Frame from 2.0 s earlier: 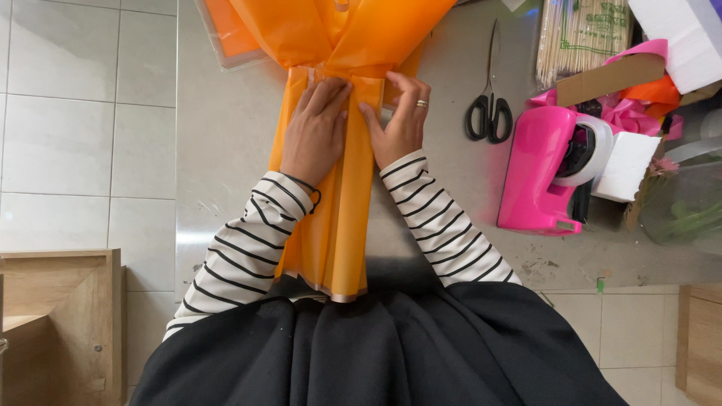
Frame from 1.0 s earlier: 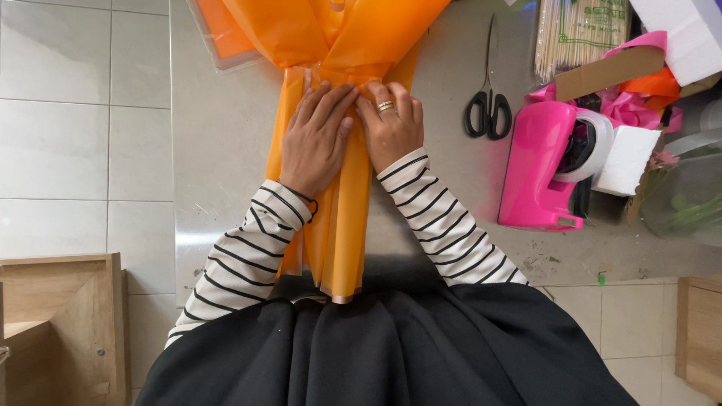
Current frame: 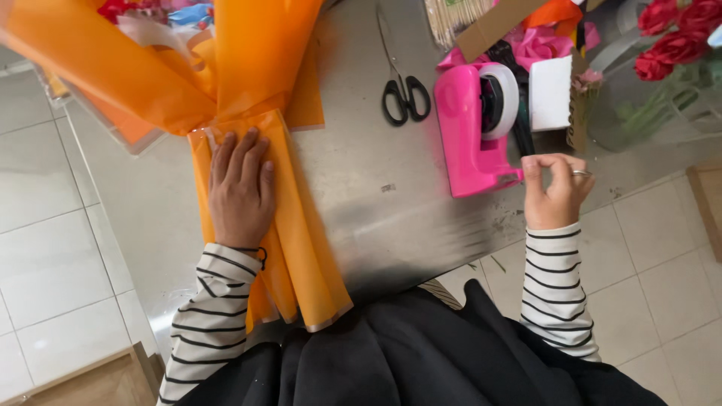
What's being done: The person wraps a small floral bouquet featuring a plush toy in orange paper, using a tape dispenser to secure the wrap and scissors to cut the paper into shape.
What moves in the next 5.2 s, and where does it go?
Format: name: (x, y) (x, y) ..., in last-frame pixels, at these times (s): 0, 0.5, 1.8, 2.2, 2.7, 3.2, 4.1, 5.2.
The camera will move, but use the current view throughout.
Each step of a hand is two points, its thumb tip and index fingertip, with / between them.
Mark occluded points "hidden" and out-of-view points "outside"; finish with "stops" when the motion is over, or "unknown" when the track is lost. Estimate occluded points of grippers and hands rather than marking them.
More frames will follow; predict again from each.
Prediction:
bouquet wrapped in orange paper: (231, 122) (236, 124) (222, 130) (217, 133) (218, 128) (223, 133) (248, 120) (235, 122)
left hand: (265, 162)/(265, 142) (272, 147)/(265, 148) (260, 164)/(254, 165) (267, 161)/(258, 155) (258, 167)/(258, 168) (261, 153)/(258, 156) (279, 128)/(274, 131) (272, 124)/(271, 137)
right hand: (528, 160)/(533, 166) (527, 169)/(526, 183) (246, 122)/(254, 114) (240, 120)/(266, 111) (230, 128)/(195, 133) (398, 103)/(389, 98) (522, 148)/(517, 160) (284, 127)/(297, 50)

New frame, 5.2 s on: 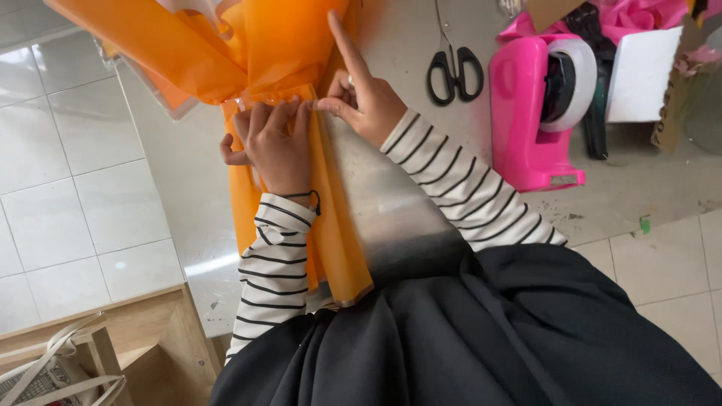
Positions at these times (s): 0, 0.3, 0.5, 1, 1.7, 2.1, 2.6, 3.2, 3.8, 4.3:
left hand: (304, 99)/(302, 113) (299, 103)/(296, 114) (296, 101)/(292, 114) (288, 92)/(284, 95) (283, 94)/(286, 109) (280, 94)/(286, 107) (287, 96)/(291, 105) (289, 95)/(290, 105) (274, 118)/(234, 83) (236, 95)/(247, 110)
right hand: (315, 104)/(333, 20) (306, 92)/(298, 13) (306, 96)/(302, 13) (305, 93)/(308, 15) (317, 92)/(342, 25) (312, 99)/(353, 40) (305, 97)/(346, 41) (311, 98)/(343, 45) (328, 90)/(346, 55) (281, 96)/(305, 96)

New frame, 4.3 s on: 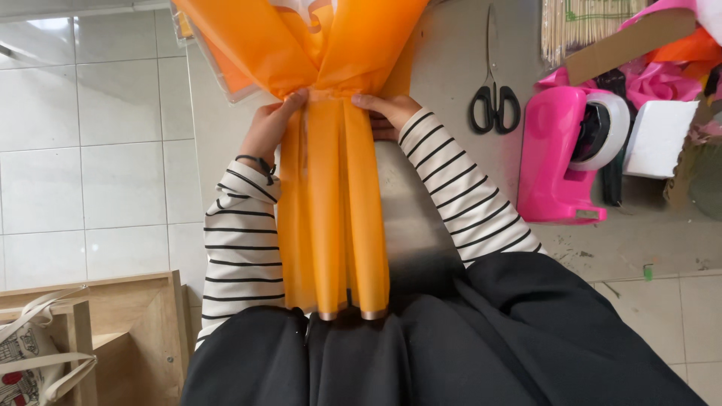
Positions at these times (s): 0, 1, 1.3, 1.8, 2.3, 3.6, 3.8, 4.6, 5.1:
bouquet wrapped in orange paper: (327, 99) outside outside (188, 29) (241, 4) (248, 74) stops
black-handled scissors: (493, 85) (493, 85) (493, 85) (493, 85) (493, 85) (483, 156) (492, 230) (512, 241) (484, 217)
orange paper sheet: (399, 77) (399, 77) (370, 23) (406, 132) (373, 162) (348, 173) (347, 180) (359, 205) (365, 204)
left hand: (309, 88)/(308, 106) outside outside (169, 23)/(170, 16) outside (393, 159)/(377, 118) (438, 136)/(388, 85) (427, 178)/(428, 157) (437, 181)/(440, 177)
right hand: (349, 97)/(361, 103) outside (346, 106)/(351, 67) (360, 219)/(369, 204) (354, 215)/(360, 180) (491, 192)/(492, 158) (487, 267)/(475, 222) (494, 276)/(520, 235) (475, 239)/(508, 202)

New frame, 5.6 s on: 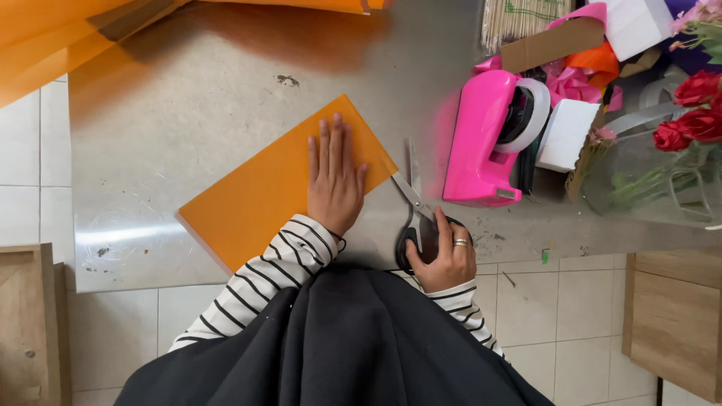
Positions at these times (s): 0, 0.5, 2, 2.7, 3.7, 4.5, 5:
black-handled scissors: (417, 208) (399, 194) (389, 47) stops
orange paper sheet: (287, 187) (277, 191) (174, 193) stops
orange paper sheet: hidden hidden (406, 143) (390, 131) (387, 171) (396, 121) (393, 139)
left hand: (363, 161)/(348, 127) (363, 166)/(345, 129) (319, 103)/(329, 93) (353, 100)/(366, 121) (358, 147)/(364, 118) (326, 110)/(304, 73) (359, 130)/(365, 105)
right hand: (409, 240)/(440, 209) (407, 225)/(420, 198) (405, 184)/(429, 127) (409, 158)/(434, 117) (434, 170)/(448, 131) (445, 160)/(468, 132) (415, 144)/(425, 110)

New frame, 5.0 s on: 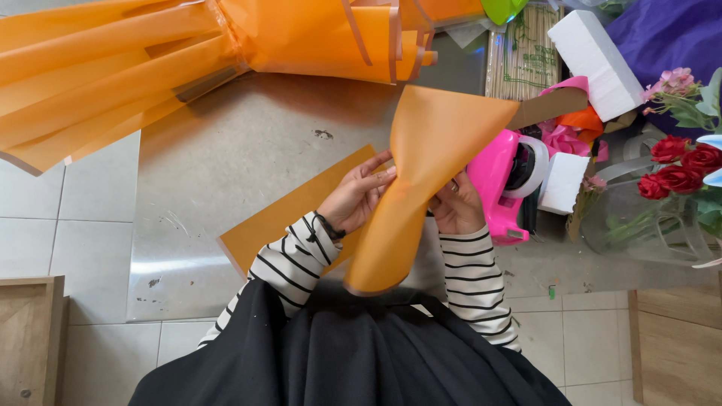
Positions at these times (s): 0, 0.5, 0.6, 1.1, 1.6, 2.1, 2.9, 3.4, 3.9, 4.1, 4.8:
orange paper sheet: (420, 180) (421, 167) (419, 169) (429, 175) (433, 184) (418, 194) (431, 203) (437, 195) (435, 198) (442, 196) (435, 205)
left hand: (392, 173)/(395, 152) (376, 153)/(359, 126) (376, 154)/(357, 121) (389, 173)/(392, 134) (400, 170)/(409, 165) (408, 167)/(391, 131) (453, 218)/(435, 169) (452, 214)/(438, 175) (439, 202)/(431, 183) (442, 205)/(432, 171) (444, 204)/(434, 188)
right hand: (438, 185)/(446, 157) (450, 187)/(471, 172) (460, 189)/(483, 174) (449, 192)/(459, 169) (477, 195)/(476, 182) (436, 185)/(456, 162) (441, 198)/(448, 186) (450, 206)/(445, 198) (437, 211)/(442, 203) (444, 205)/(449, 204) (436, 209)/(455, 188)

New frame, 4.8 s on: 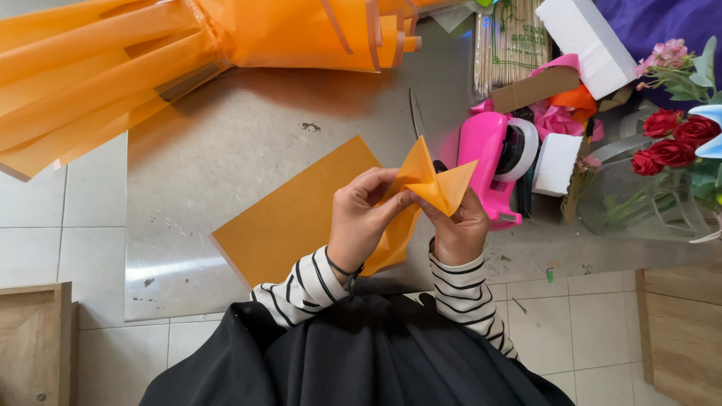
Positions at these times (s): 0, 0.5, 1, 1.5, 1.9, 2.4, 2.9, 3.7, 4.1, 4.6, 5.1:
orange paper sheet: (420, 194) (419, 209) (408, 208) (401, 210) (402, 224) (409, 220) (403, 199) (406, 210) (407, 214) (390, 235) (396, 241)
left hand: (425, 192)/(415, 177) (416, 208)/(408, 195) (421, 205)/(420, 193) (398, 212)/(401, 201) (405, 228)/(405, 227) (401, 228)/(393, 235) (404, 210)/(403, 206) (413, 216)/(402, 217) (418, 215)/(415, 205) (384, 193)/(364, 197) (399, 207)/(395, 207)
right hand: (423, 199)/(440, 176) (445, 217)/(455, 199) (393, 200)/(395, 192) (426, 228)/(453, 196) (436, 213)/(451, 204) (433, 204)/(443, 206) (409, 201)/(412, 185) (423, 218)/(439, 176) (449, 203)/(447, 191) (472, 195)/(453, 204) (452, 205)/(458, 200)

